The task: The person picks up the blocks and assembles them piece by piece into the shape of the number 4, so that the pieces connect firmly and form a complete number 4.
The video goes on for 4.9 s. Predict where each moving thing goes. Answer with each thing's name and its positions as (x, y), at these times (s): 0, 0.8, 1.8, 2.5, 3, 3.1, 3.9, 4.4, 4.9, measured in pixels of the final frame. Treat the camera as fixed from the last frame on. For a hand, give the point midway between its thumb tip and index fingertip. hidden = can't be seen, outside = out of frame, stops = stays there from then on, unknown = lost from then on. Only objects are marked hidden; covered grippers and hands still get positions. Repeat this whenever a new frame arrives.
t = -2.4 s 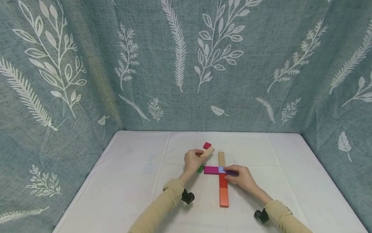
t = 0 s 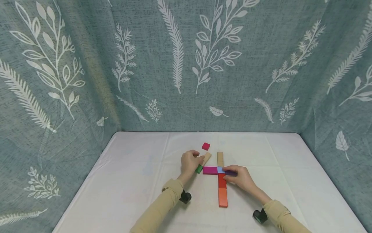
small crimson square block: (206, 146) (206, 146) (206, 146) (206, 146) (206, 148) (205, 148) (201, 137) (202, 129) (209, 136)
left hand: (194, 154) (189, 140) (192, 132) (198, 141) (197, 146) (197, 146) (192, 136) (193, 128) (200, 134)

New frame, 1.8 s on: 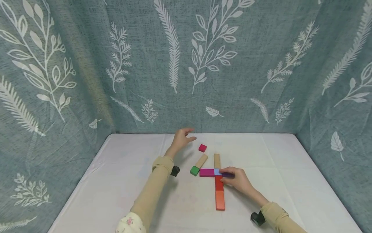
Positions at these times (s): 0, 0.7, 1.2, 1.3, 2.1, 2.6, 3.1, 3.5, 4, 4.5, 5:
small crimson square block: (202, 148) (202, 148) (203, 149) (202, 149) (197, 138) (199, 130) (206, 136) (210, 141) (209, 147) (208, 151) (208, 152)
left hand: (188, 133) (194, 142) (194, 147) (193, 147) (188, 137) (190, 129) (197, 134) (200, 139) (200, 145) (199, 148) (198, 150)

